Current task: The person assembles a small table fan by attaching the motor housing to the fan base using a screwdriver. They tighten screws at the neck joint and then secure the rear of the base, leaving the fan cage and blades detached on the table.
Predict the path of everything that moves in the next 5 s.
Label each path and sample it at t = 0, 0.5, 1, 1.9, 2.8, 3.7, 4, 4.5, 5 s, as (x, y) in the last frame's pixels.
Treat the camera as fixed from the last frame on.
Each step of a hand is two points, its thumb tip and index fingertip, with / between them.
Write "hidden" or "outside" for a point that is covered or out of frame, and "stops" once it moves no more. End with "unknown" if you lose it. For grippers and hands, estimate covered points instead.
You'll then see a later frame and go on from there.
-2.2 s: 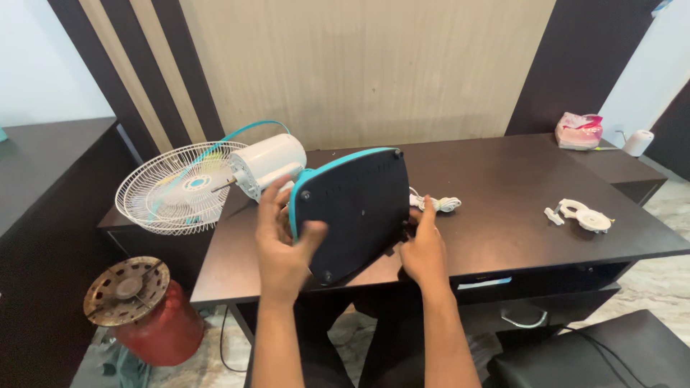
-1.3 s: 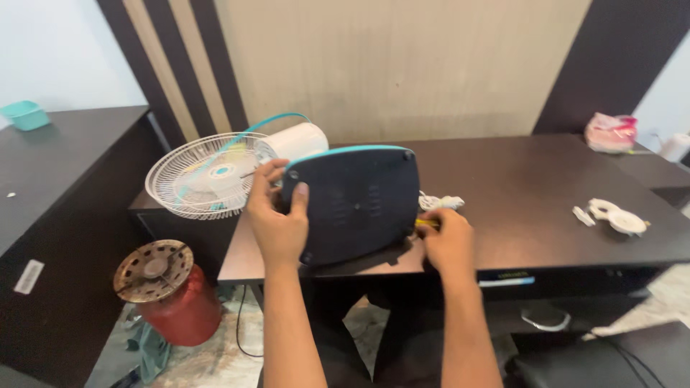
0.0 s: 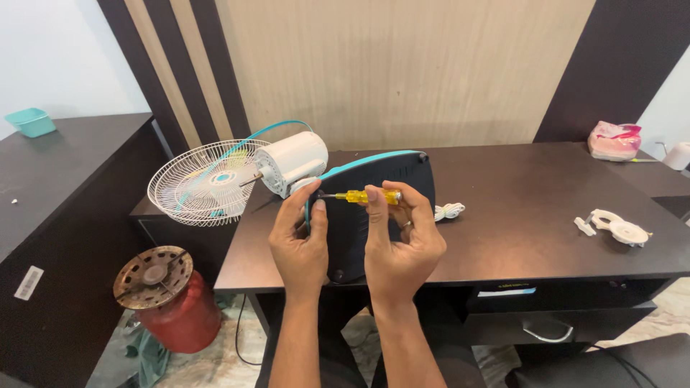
table fan with black and teal base and white motor: (351, 209) (353, 191) stops
yellow-handled screwdriver: (362, 197) (353, 202) (347, 212) (349, 213) (349, 211) (349, 209) (346, 208) (343, 209) (351, 208)
right hand: (373, 192)/(385, 185) (364, 200)/(370, 191) (348, 212)/(357, 201) (342, 211)/(358, 202) (347, 210)/(356, 200) (345, 213)/(370, 194) (354, 208)/(359, 194) (350, 216)/(354, 201) (350, 217)/(363, 198)

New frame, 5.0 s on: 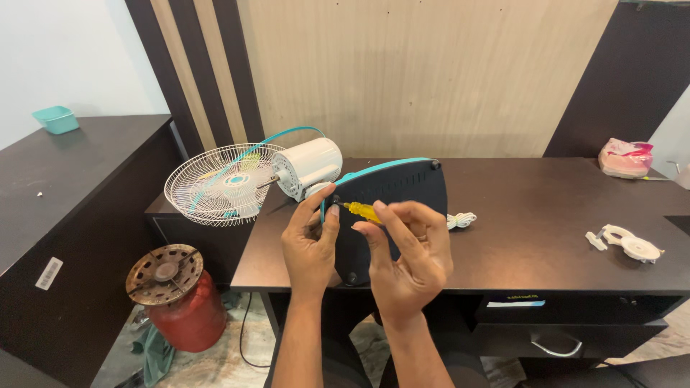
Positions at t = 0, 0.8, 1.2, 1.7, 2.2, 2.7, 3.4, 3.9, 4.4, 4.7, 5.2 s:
right hand: (363, 221)/(378, 203) (382, 213)/(391, 201) (372, 216)/(384, 209) (372, 217)/(384, 208) (370, 217)/(388, 202) (370, 216)/(384, 206) (383, 214)/(393, 195) (382, 214)/(387, 198) (381, 214)/(388, 200) stops

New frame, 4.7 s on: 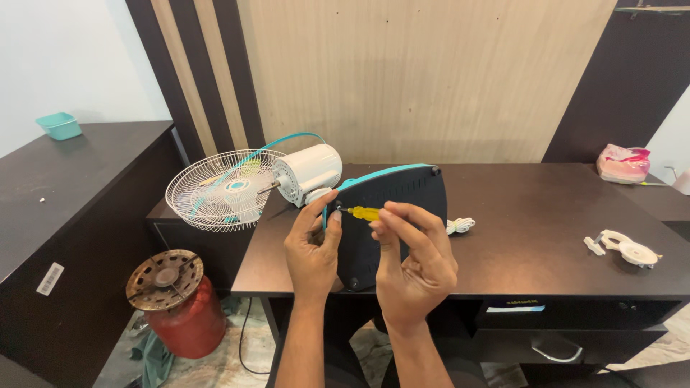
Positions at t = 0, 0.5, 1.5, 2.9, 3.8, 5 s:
yellow-handled screwdriver: (368, 214) (369, 215) (373, 214) hidden (357, 229) (388, 210)
right hand: (376, 219)/(385, 207) (376, 219)/(385, 206) (379, 220)/(389, 203) (410, 208)/(413, 192) (341, 216)/(348, 207) (404, 201)/(401, 202)

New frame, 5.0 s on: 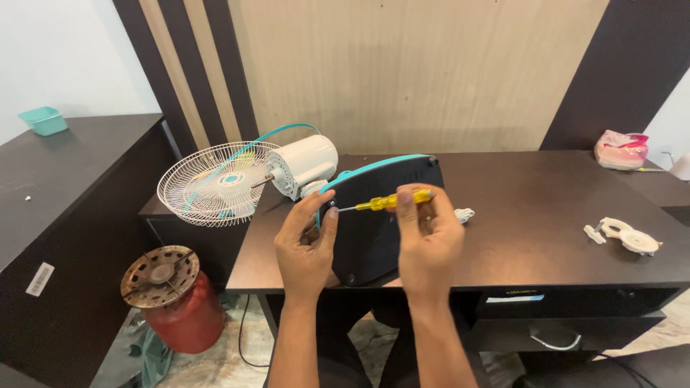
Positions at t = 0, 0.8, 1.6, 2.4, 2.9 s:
yellow-handled screwdriver: (386, 202) (378, 215) (375, 217) (368, 284) (365, 284)
right hand: (402, 192)/(399, 193) (382, 219)/(392, 208) (389, 223)/(402, 201) (363, 228)/(346, 224) (360, 229)/(343, 225)

